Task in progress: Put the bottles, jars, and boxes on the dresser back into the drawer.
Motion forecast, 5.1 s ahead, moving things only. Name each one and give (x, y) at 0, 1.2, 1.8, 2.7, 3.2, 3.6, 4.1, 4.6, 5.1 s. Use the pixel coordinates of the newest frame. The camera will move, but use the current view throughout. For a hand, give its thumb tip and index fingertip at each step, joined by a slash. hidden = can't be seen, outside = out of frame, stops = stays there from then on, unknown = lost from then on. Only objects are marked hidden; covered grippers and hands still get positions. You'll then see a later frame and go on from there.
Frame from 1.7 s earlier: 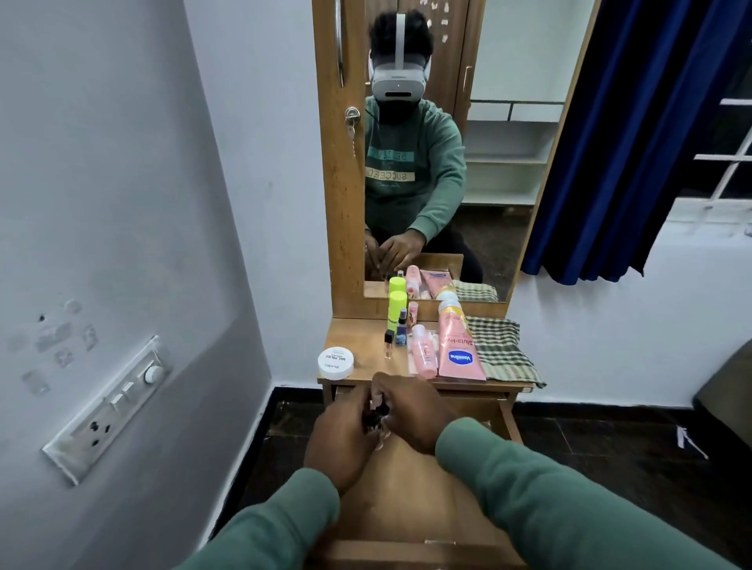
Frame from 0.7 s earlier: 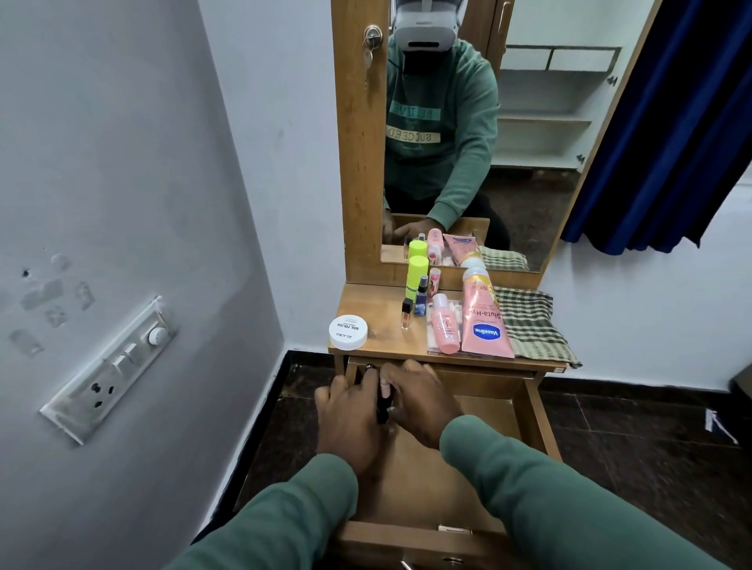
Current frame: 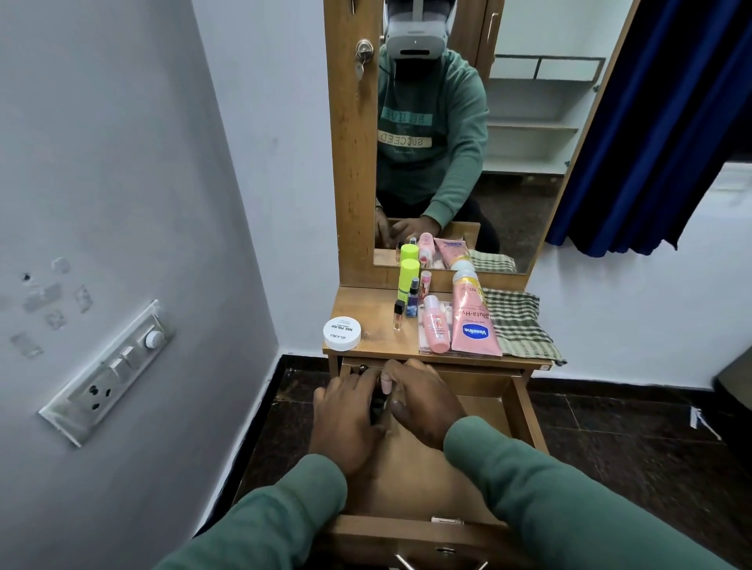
round white jar: (342, 333) (347, 346) (373, 477) (364, 492) (358, 491) stops
small clear bottle with black cap: (398, 315) (398, 315) (398, 315) (398, 315) (398, 315) (398, 315) (397, 325) (407, 387) (407, 390)
left hand: (390, 422)/(384, 373) (343, 371)/(333, 319) (360, 505)/(360, 468) (354, 470)/(354, 461) (391, 382)/(392, 387) (403, 314)/(395, 298) (394, 330)/(394, 322) (404, 399)/(410, 384) (389, 396)/(403, 399)
right hand: (392, 400)/(386, 390) (361, 363)/(359, 328) (390, 503)/(384, 474) (386, 501)/(376, 484) (410, 394)/(404, 388) (416, 301)/(406, 288) (405, 327)/(401, 315) (412, 397)/(410, 388) (410, 398)/(409, 392)

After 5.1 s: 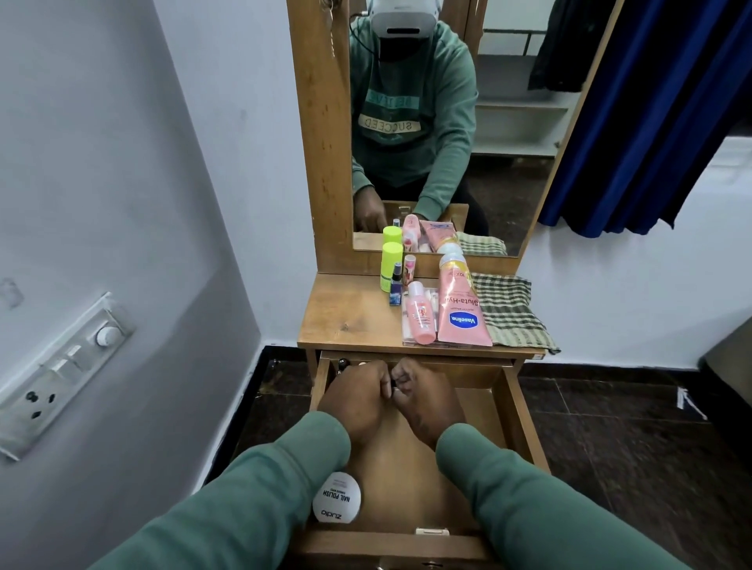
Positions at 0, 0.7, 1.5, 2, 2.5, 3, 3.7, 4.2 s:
small blue bottle: (395, 288) (395, 288) (396, 290) (394, 312) (390, 404) (388, 410) (386, 404) (386, 404)
left hand: (371, 393)/(386, 395) (364, 385)/(381, 389) (379, 287)/(388, 281) (377, 309)/(388, 303) (363, 410)/(391, 394) (360, 420)/(387, 394) (361, 396)/(384, 391) (374, 279)/(376, 248)
right hand: (394, 393)/(393, 387) (413, 402)/(408, 392) (401, 276)/(393, 259) (400, 300)/(392, 288) (395, 394)/(386, 384) (393, 402)/(383, 395) (413, 389)/(402, 385) (404, 254)/(407, 233)

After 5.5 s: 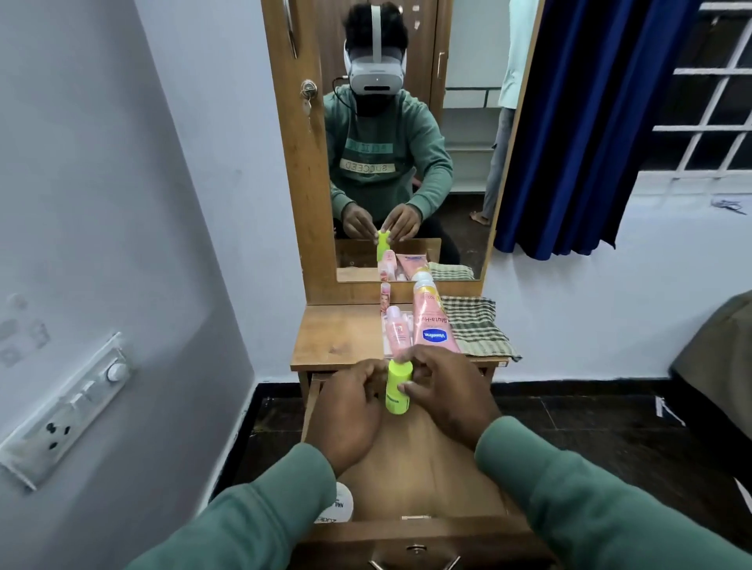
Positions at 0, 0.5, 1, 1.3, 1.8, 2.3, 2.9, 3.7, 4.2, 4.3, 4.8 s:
small pink lip balm tube: (385, 297) (385, 297) (385, 297) (385, 297) (385, 297) (383, 282) (395, 399) (392, 419) stops
left hand: (375, 390)/(399, 369) (377, 408)/(390, 384) (372, 400)/(382, 384) (371, 360)/(381, 357) (365, 307)/(372, 288) (373, 289)/(386, 267) (374, 418)/(396, 385) (381, 444)/(385, 399) (376, 440)/(393, 405) (377, 437)/(398, 417) (426, 324)/(424, 302)
right hand: (401, 389)/(398, 362) (397, 403)/(394, 384) (398, 407)/(392, 380) (405, 375)/(401, 364) (390, 288)/(385, 281) (389, 273)/(382, 267) (401, 390)/(396, 383) (397, 417)/(388, 409) (401, 420)/(397, 404) (406, 421)/(400, 404) (453, 338)/(459, 331)

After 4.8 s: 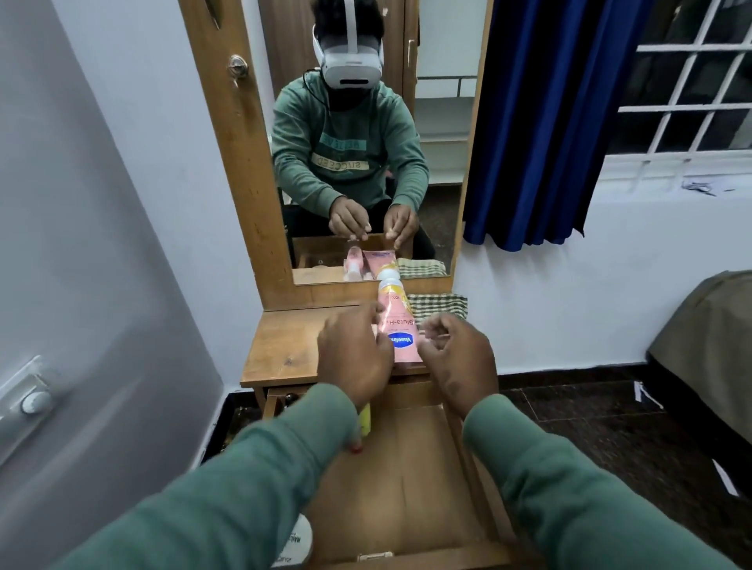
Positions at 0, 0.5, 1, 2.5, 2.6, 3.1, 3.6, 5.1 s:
pink Vaseline tube: (398, 322) (401, 319) (423, 333) (437, 436) (440, 436) (439, 468) stops
pink bottle with pale cap: (357, 337) (357, 337) (357, 337) (357, 337) (357, 337) (357, 337) (360, 339) (402, 434)
left hand: (385, 329)/(383, 304) (389, 316)/(380, 305) (416, 327)/(404, 306) (421, 452)/(429, 443) (421, 459)/(428, 450) (405, 417)/(422, 410) (348, 347)/(353, 335) (397, 462)/(413, 452)
right hand: (418, 342)/(424, 334) (405, 320)/(412, 309) (430, 328)/(438, 318) (432, 466)/(434, 432) (433, 468)/(435, 432) (415, 425)/(402, 418) (374, 350)/(365, 337) (407, 447)/(403, 432)

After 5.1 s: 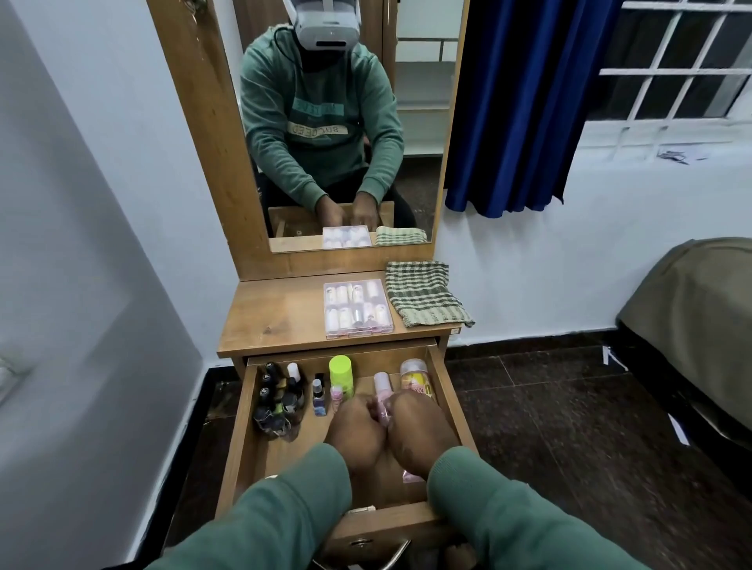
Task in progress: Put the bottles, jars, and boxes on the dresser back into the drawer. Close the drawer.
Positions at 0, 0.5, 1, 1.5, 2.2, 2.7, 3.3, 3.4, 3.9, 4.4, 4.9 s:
clear box of artificial nails: (356, 308) (356, 308) (355, 307) (351, 339) (343, 463) (345, 468) (326, 516) stops
wooden drawer: (350, 442) (350, 442) (350, 442) (350, 442) (350, 442) (350, 442) (350, 442) (350, 442) (351, 438) (350, 413) (349, 377)
left hand: (380, 424)/(395, 415) (367, 370)/(380, 371) (327, 318)/(328, 302) (303, 367)/(320, 337) (297, 488)/(318, 465) (326, 485)/(328, 469) outside outside outside (348, 559)/(351, 558) (342, 488)/(348, 486)
right hand: (389, 410)/(385, 396) (395, 360)/(384, 349) (379, 305)/(380, 292) (383, 345)/(376, 328) (375, 464)/(371, 467) (369, 460)/(369, 456) (371, 558)/(361, 549) outside outside (371, 561)/(368, 559) (366, 483)/(363, 486)

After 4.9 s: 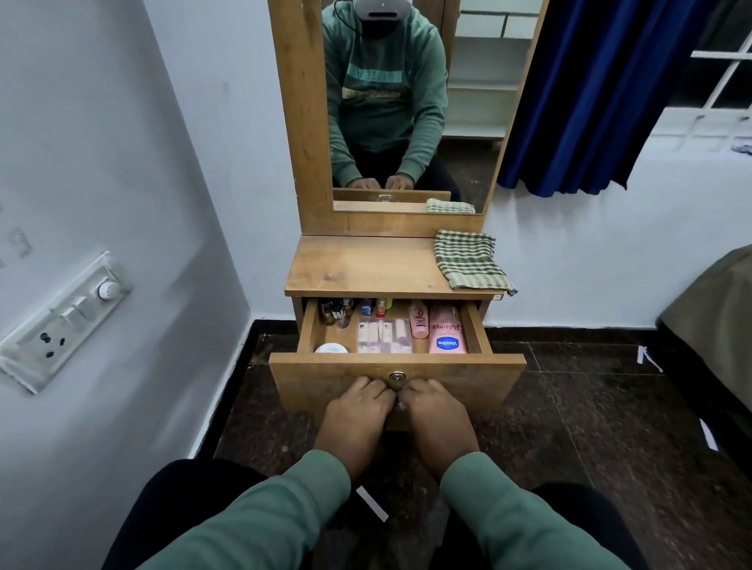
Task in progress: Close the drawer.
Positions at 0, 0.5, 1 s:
left hand: (386, 414)/(390, 415) (383, 385)/(387, 378) (383, 335)/(388, 333)
right hand: (405, 417)/(403, 417) (400, 366)/(397, 368) (397, 340)/(396, 345)

